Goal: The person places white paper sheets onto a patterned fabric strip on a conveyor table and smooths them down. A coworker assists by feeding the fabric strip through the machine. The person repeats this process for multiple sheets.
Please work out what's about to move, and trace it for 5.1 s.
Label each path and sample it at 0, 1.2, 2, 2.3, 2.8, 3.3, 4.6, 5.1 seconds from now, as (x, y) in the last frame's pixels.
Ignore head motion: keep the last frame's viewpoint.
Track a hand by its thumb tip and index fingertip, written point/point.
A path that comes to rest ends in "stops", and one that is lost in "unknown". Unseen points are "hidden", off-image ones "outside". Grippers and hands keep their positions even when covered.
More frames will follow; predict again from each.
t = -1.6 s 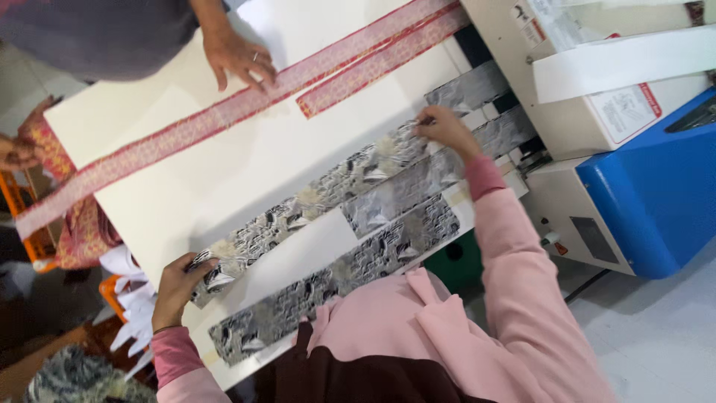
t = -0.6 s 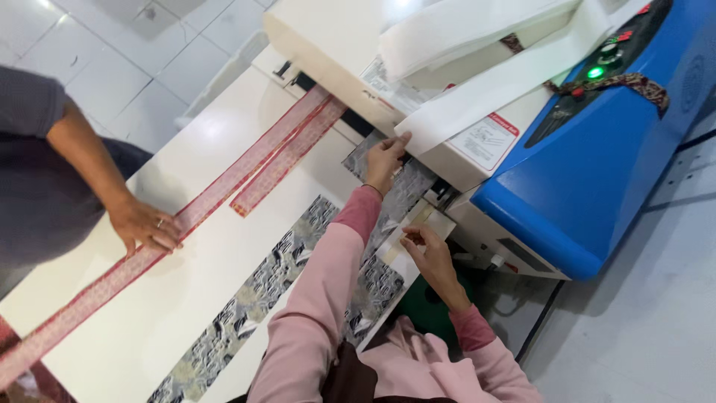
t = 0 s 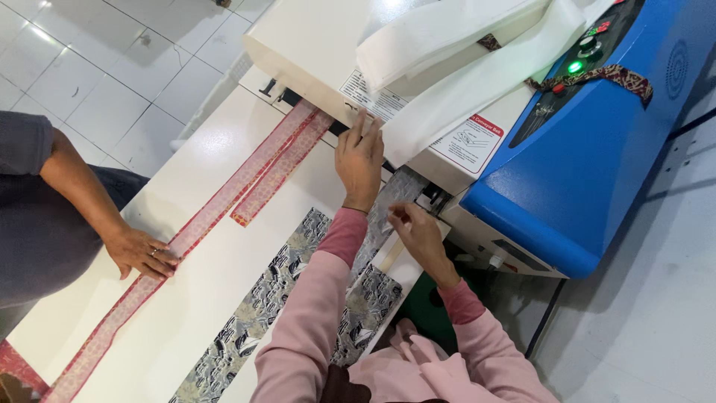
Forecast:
grey patterned fabric strip: (248, 313) (248, 313) (248, 313) (248, 313) (248, 313) (248, 313) (248, 313) (260, 293)
long white paper sheet: (481, 90) (428, 113) (246, 394) (245, 314) (267, 301) (272, 298) (273, 278) (273, 287)
left hand: (381, 134)/(378, 123) (291, 206)/(288, 223) outside outside outside (218, 393)/(200, 399) (219, 378)/(195, 385) (256, 381)/(238, 374)
right hand: (391, 217)/(394, 207) outside (364, 217)/(355, 208) (396, 157)/(388, 151) (363, 187)/(367, 184) (368, 186)/(377, 180) (366, 171)/(375, 163) (331, 241)/(347, 202)

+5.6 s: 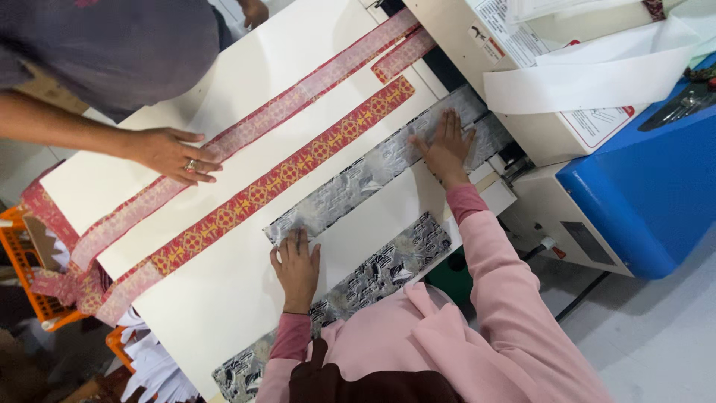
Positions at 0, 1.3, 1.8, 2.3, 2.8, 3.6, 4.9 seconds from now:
grey patterned fabric strip: (375, 168) (406, 154) stops
grey patterned fabric strip: hidden (334, 310) (355, 253) (345, 250) stops
long white paper sheet: (375, 168) (406, 154) stops
long white paper sheet: (587, 84) (587, 84) (587, 84) (587, 84) (587, 84) (658, 32) (689, 1)
left hand: (317, 247)/(301, 230) (365, 283)/(367, 274) (277, 313)/(271, 309) (239, 317)/(216, 311) (433, 165)/(440, 140) (572, 45)/(561, 34) outside/(612, 0)
right hand: (409, 137)/(447, 107) (399, 269)/(389, 255) (433, 190)/(440, 180) (435, 171)/(442, 155) (646, 77)/(640, 38) outside (644, 20)/(653, 2)

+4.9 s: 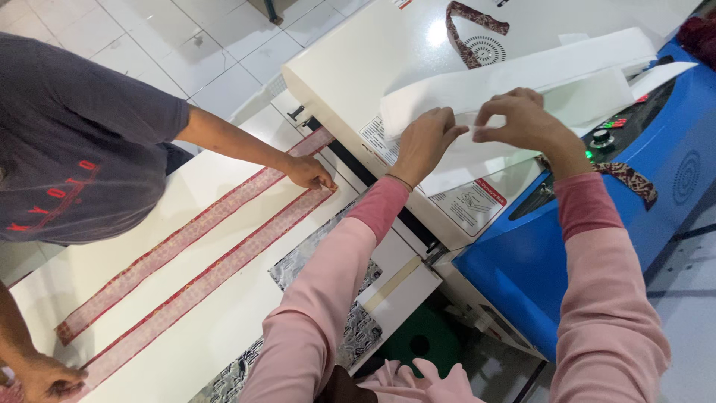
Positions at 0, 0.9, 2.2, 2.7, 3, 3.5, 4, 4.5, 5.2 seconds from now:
grey patterned fabric strip: (268, 347) (268, 347) (268, 347) (268, 347) (268, 347) (268, 347) (268, 347) (268, 347) (250, 355)
long white paper sheet: (526, 118) (536, 120) (507, 129) (327, 237) (218, 359) (234, 369) (237, 357) (221, 363) (208, 378)
left hand: (463, 130)/(446, 130) (466, 117)/(460, 121) (397, 189)/(388, 185) (175, 360)/(163, 343) outside outside outside outside outside
right hand: (476, 141)/(482, 127) (477, 159)/(471, 144) unknown

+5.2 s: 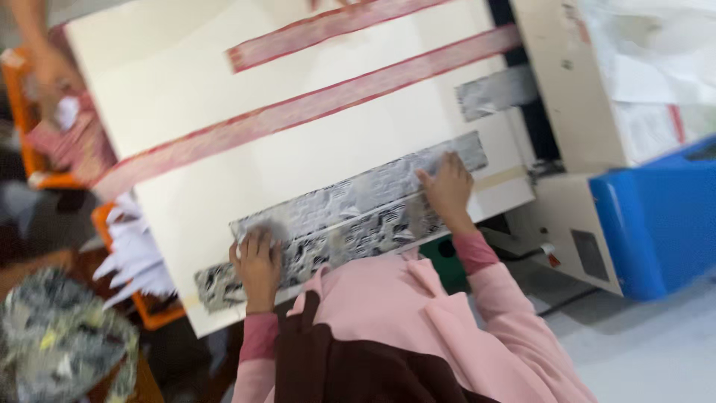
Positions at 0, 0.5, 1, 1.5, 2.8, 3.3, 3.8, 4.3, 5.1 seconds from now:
grey patterned fabric strip: (358, 193) (421, 172) (444, 162) (464, 153) stops
grey patterned fabric strip: (330, 246) (330, 246) (330, 246) (333, 248) (331, 192) (291, 178) (307, 163) stops
long white paper sheet: (358, 193) (434, 169) (454, 158) (464, 153) stops
long white paper sheet: hidden hidden hidden (653, 81) (653, 81) (653, 81) (653, 81) (681, 70) (702, 36)
left hand: (279, 242)/(270, 232) (339, 224)/(333, 205) (359, 218)/(353, 199) (362, 235)/(355, 230) (226, 236)/(225, 232) (188, 213)/(169, 208) (257, 193)/(251, 177) (389, 143)/(402, 125) (589, 51)/(588, 51)
right hand: (423, 172)/(450, 154) (473, 137)/(518, 126) (490, 126)/(537, 120) (442, 201)/(448, 184) (438, 141)/(442, 137) (394, 125)/(404, 110) (587, 89)/(613, 68) outside (654, 68)/(660, 62)

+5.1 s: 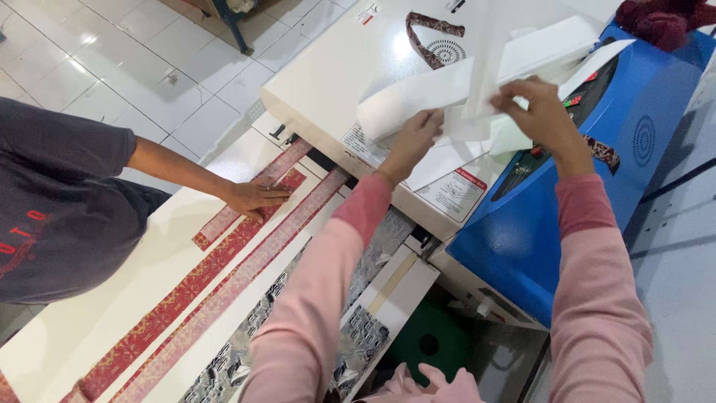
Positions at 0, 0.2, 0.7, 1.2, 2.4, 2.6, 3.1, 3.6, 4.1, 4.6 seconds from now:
long white paper sheet: (481, 84) (469, 99) (519, 89) (535, 100) (382, 217) (352, 257) (294, 307) (291, 315) (302, 300) (303, 277)
left hand: (444, 116)/(446, 115) (457, 108)/(458, 114) (438, 128)/(443, 137) (455, 125)/(432, 102) (277, 305)/(276, 295) (255, 346)/(261, 349) outside outside outside (229, 386)/(203, 395)
right hand: (495, 102)/(497, 96) (491, 122)/(489, 114) (702, 21)/(692, 17) unknown

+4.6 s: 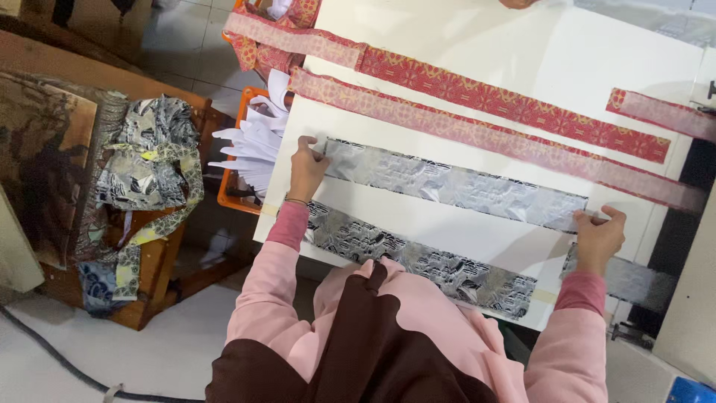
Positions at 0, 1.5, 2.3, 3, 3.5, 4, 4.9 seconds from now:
grey patterned fabric strip: (453, 185) (503, 222) (517, 227) stops
grey patterned fabric strip: (414, 260) (414, 260) (414, 260) (338, 258) (359, 260) (384, 231) (440, 261)
long white paper sheet: (453, 186) (490, 216) (511, 224) (521, 226) stops
left hand: (328, 159)/(314, 142) (386, 213)/(393, 190) (405, 221)/(414, 197) (388, 263)/(383, 256) (349, 258)/(355, 244) (281, 187)/(275, 178) (528, 280)/(548, 266)
right hand: (575, 212)/(606, 206) (540, 221)/(589, 234) (513, 250)/(555, 253) (436, 286)/(449, 263) (447, 294)/(455, 284) (502, 255)/(521, 253) outside

